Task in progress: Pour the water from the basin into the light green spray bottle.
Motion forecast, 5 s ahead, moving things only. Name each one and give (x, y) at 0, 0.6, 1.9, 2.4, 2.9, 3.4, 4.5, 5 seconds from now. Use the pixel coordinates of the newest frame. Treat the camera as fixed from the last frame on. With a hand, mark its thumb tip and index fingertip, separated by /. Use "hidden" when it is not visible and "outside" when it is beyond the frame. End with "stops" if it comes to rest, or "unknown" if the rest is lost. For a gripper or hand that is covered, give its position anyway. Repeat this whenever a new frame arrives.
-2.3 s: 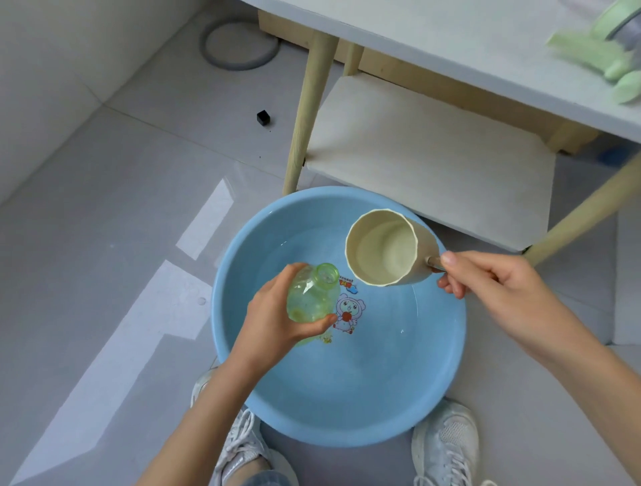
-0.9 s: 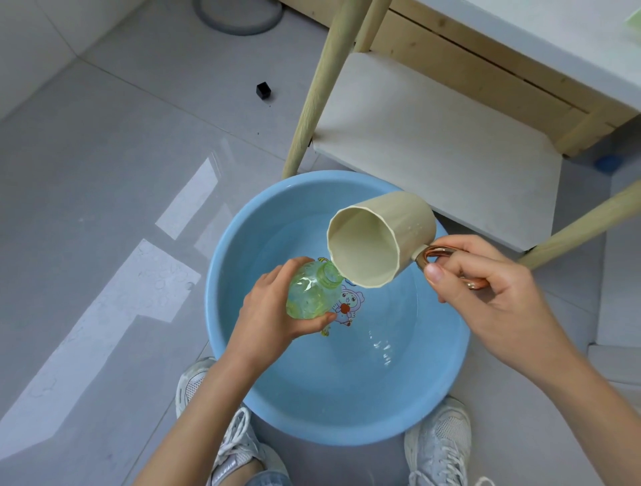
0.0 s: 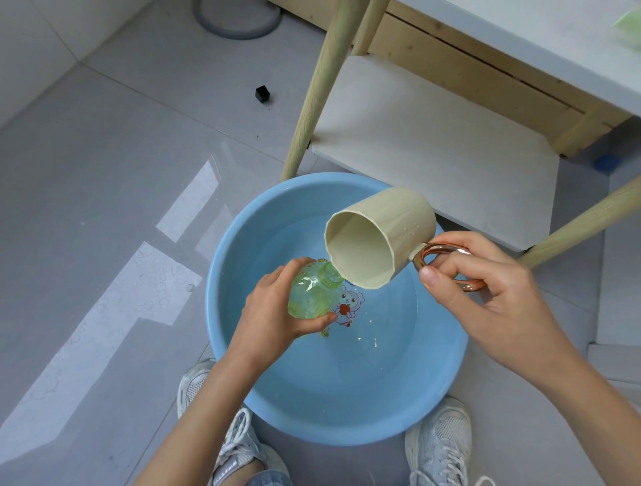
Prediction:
light green translucent spray bottle: (314, 291) (316, 291) (317, 291) (317, 291) (317, 291) (318, 291) (313, 296) (291, 291)
cream mug with copper ring handle: (381, 238) (383, 237) (382, 236) (383, 235) (382, 235) (382, 234) (383, 220) (374, 246)
left hand: (339, 318)/(317, 266) (340, 318)/(319, 265) (341, 319)/(320, 265) (343, 319)/(320, 265) (341, 319)/(320, 266) (342, 319)/(321, 265) (338, 324)/(315, 269) (324, 304)/(292, 265)
right hand: (429, 270)/(438, 299) (429, 269)/(441, 298) (427, 272)/(439, 301) (427, 273)/(439, 299) (425, 273)/(437, 299) (423, 274)/(438, 299) (411, 277)/(424, 294) (395, 259)/(390, 284)

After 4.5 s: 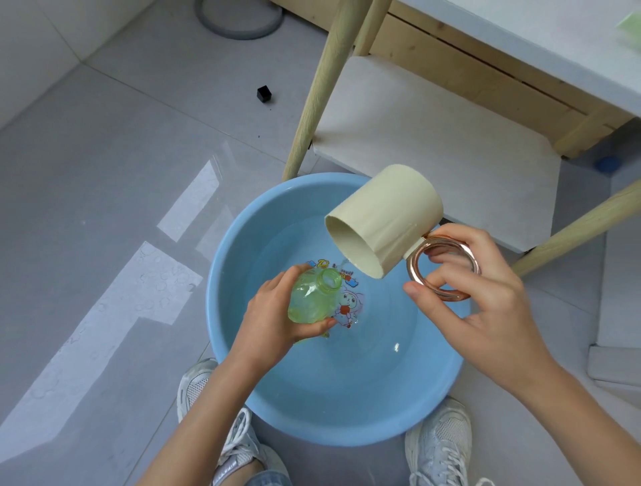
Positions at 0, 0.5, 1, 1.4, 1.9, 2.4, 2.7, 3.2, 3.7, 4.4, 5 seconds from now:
light green translucent spray bottle: (314, 297) (292, 291) (267, 298) (274, 303) (276, 298) (288, 295) (299, 290) (317, 292) (321, 293) (318, 288) (317, 286)
cream mug with copper ring handle: (385, 220) (375, 247) (380, 253) (370, 253) (374, 257) (378, 266) (389, 256) (377, 251) (377, 251) (374, 240) (374, 236)
left hand: (339, 324)/(316, 270) (325, 305)/(293, 266) (294, 309)/(265, 272) (299, 315)/(271, 277) (304, 308)/(274, 271) (318, 309)/(289, 267) (328, 312)/(304, 265) (338, 319)/(320, 264) (343, 320)/(324, 262) (342, 314)/(320, 260) (345, 312)/(321, 259)
right hand: (412, 278)/(425, 294) (396, 259)/(391, 285) (372, 286)/(381, 299) (361, 289)/(372, 298) (366, 275)/(368, 285) (405, 266)/(409, 296) (454, 259)/(449, 301) (453, 273)/(442, 319) (444, 275)/(432, 314) (434, 264)/(426, 299) (429, 262)/(426, 296)

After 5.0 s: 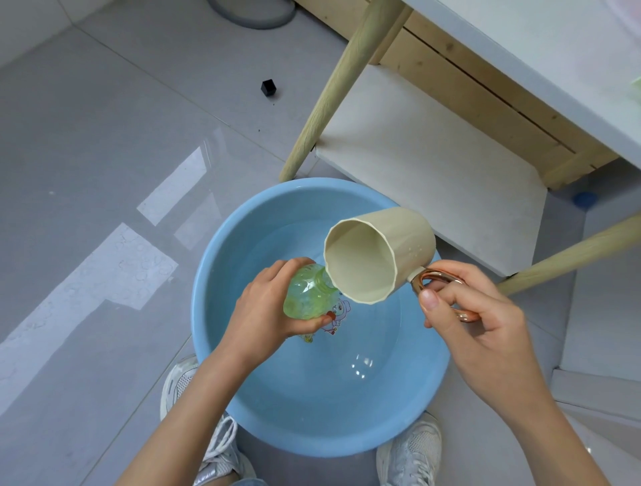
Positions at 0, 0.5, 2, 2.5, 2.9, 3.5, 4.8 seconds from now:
cream mug with copper ring handle: (381, 255) (380, 253) (381, 251) (382, 250) (384, 248) (385, 246) (391, 242)
right hand: (436, 288)/(425, 319) (433, 288)/(427, 321) (424, 292)/(426, 321) (421, 297)/(427, 324) (420, 296)/(427, 324) (417, 298)/(430, 326) (431, 289)/(425, 320)

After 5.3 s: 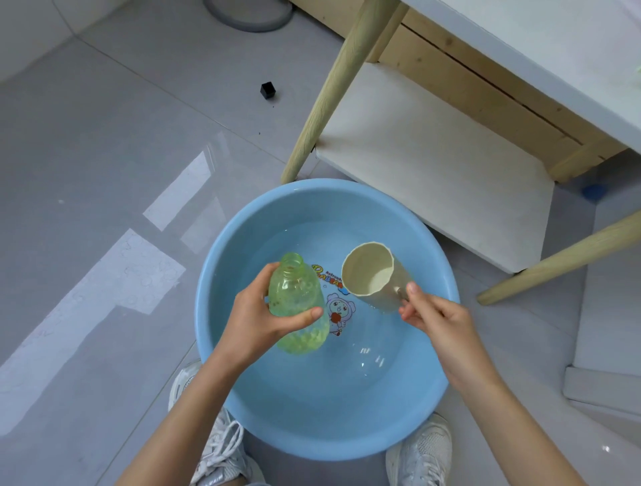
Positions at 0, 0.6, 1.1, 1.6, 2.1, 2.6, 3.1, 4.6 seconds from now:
light green translucent spray bottle: (296, 301) (273, 316) (279, 315) (273, 311) (287, 305) (310, 298) (314, 297) (319, 296)
cream mug with copper ring handle: (376, 276) (381, 277) (372, 271) (383, 276) (389, 276) (401, 261) (389, 251) (388, 241)
left hand: (324, 314)/(304, 272) (294, 306)/(277, 282) (302, 312)/(283, 286) (299, 310)/(279, 282) (319, 320)/(295, 277) (341, 329)/(323, 273) (343, 328)/(325, 272) (348, 326)/(333, 271)
right hand: (409, 281)/(403, 320) (372, 300)/(376, 313) (364, 300)/(374, 311) (382, 283)/(387, 299) (429, 277)/(435, 318) (470, 272)/(447, 299) (439, 268)/(447, 305) (430, 279)/(441, 304)

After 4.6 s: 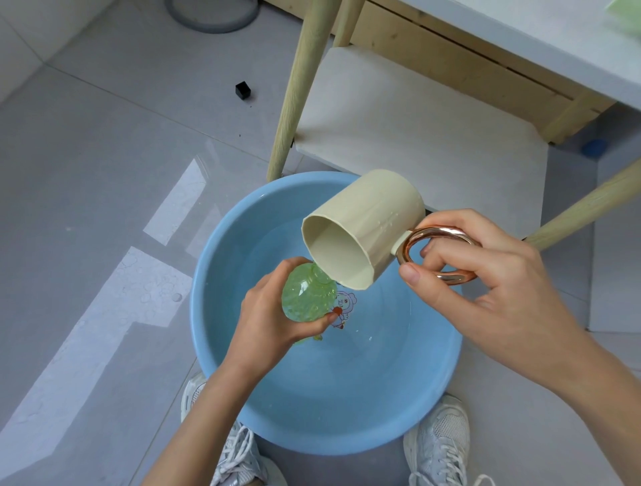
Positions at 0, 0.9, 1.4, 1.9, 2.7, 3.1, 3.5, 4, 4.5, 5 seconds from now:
light green translucent spray bottle: (309, 293) (309, 292) (309, 292) (308, 294) (300, 291) (293, 294) (291, 293) (296, 297) (288, 323) (309, 308)
cream mug with copper ring handle: (365, 228) (364, 223) (363, 220) (370, 215) (364, 256) (367, 259) (359, 259) (349, 265) (354, 291) (354, 291)
left hand: (341, 320)/(320, 266) (342, 320)/(318, 265) (342, 320)/(318, 264) (342, 321)/(318, 266) (336, 314)/(306, 262) (327, 312)/(297, 262) (323, 305)/(288, 265) (331, 306)/(293, 250) (332, 306)/(291, 253) (360, 324)/(301, 238)
right hand: (409, 262)/(428, 287) (406, 266)/(431, 287) (402, 266)/(431, 285) (410, 262)/(419, 283) (369, 291)/(386, 302) (382, 306)/(395, 308) (361, 293)/(368, 301) (356, 295)/(365, 294) (383, 292)/(387, 287) (452, 270)/(446, 255)

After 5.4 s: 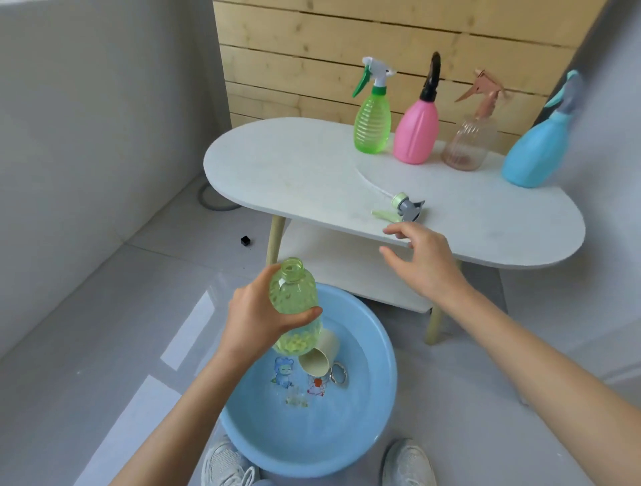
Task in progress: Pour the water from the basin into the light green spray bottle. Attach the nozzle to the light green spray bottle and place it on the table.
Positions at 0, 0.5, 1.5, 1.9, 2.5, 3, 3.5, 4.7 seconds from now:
light green translucent spray bottle: (294, 306) (320, 271) (295, 284) (281, 295) (300, 293) (315, 281) (315, 286) (318, 305)
green and gray spray nozzle with tube: (406, 208) (406, 208) (486, 215) (485, 229) (399, 170) (322, 202) (322, 234) (321, 253)
left hand: (323, 311)/(290, 268) (347, 277)/(318, 235) (329, 283)/(289, 234) (312, 291)/(271, 244) (330, 293)/(295, 245) (339, 282)/(317, 252) (334, 295)/(317, 267) (337, 314)/(320, 281)
right hand: (382, 248)/(384, 233) (374, 234)/(390, 194) (467, 206)/(470, 212) (470, 218)/(459, 232) (377, 162)/(383, 183) (312, 206)/(343, 221) (313, 262)/(326, 248) (305, 282)/(341, 269)

